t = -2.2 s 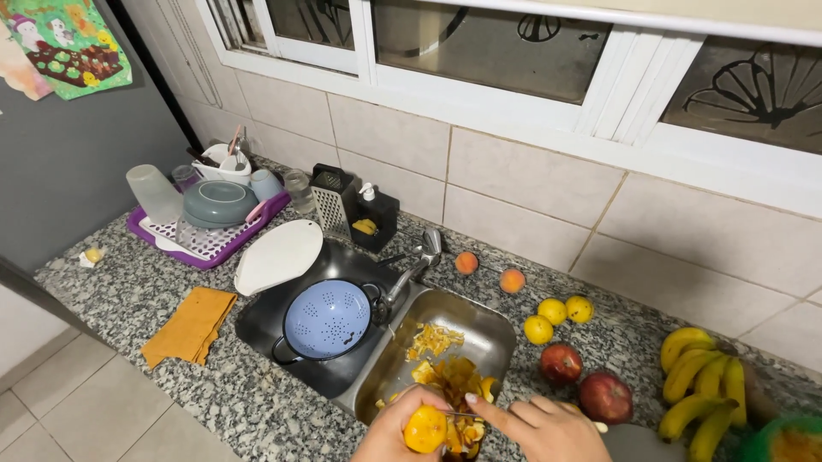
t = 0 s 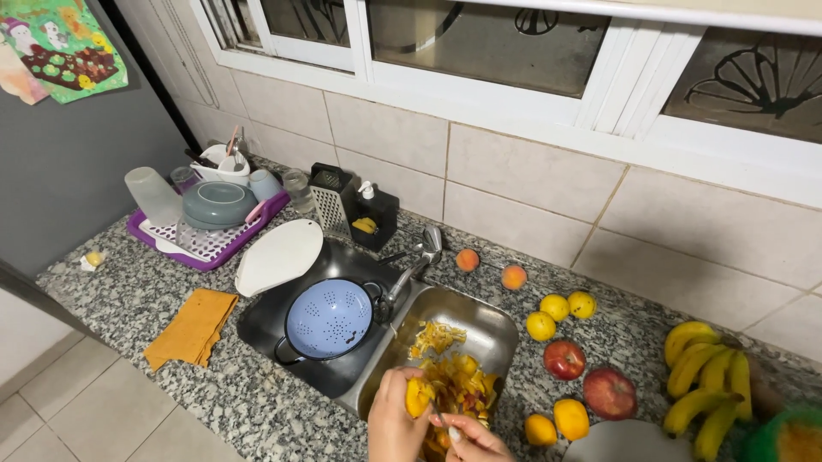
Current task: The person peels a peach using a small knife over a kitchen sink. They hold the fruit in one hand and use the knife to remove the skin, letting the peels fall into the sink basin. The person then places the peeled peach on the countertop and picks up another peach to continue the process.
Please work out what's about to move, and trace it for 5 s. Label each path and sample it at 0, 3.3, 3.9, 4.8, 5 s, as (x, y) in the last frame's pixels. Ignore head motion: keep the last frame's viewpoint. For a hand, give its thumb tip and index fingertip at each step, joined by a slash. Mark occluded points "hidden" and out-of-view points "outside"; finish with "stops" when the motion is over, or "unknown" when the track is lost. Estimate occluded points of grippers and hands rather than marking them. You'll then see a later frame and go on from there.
peeled yellow peach: (419, 397) hidden (547, 404) stops
red-orange peach: (514, 277) (489, 335) (444, 430) (451, 422) (448, 420)
small knife: (441, 420) (512, 354) (458, 399) (459, 390) (460, 388)
left hand: (428, 411)/(420, 378) (466, 342)/(476, 331) (423, 421)/(441, 390) (450, 429)/(436, 387) (454, 427)/(439, 389)
right hand: (455, 428)/(432, 413) (509, 371)/(514, 371) (433, 448)/(479, 417) (461, 422)/(472, 412) (467, 419)/(475, 409)

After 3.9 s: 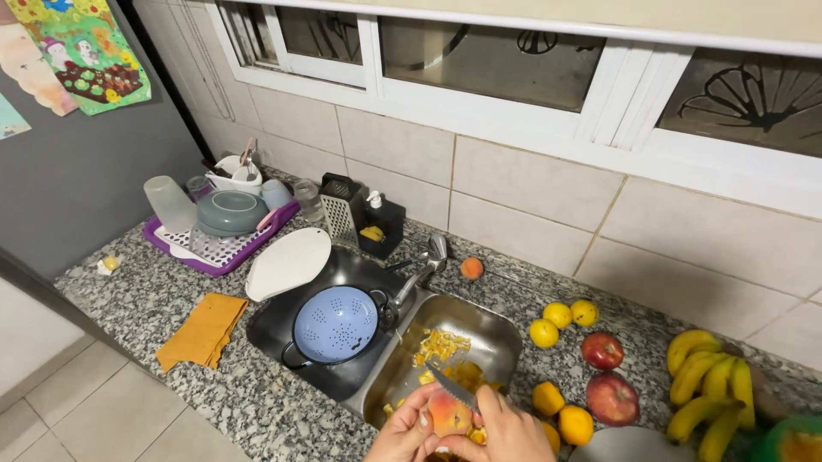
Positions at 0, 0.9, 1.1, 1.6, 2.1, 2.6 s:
red-orange peach: (448, 413) (454, 403) (452, 401) (437, 388) (442, 399) (448, 398)
small knife: (461, 394) (462, 387) (463, 385) (445, 404) (462, 389) (455, 390)
left hand: (427, 413)/(445, 385) (453, 420)/(440, 381) (457, 418)/(443, 383) (444, 406)/(428, 360) (436, 419)/(434, 371) (451, 423)/(438, 378)
right hand: (437, 441)/(481, 412) (465, 417)/(475, 409) (470, 415)/(478, 406) (460, 424)/(466, 414) (449, 419)/(480, 408) (461, 414)/(463, 390)

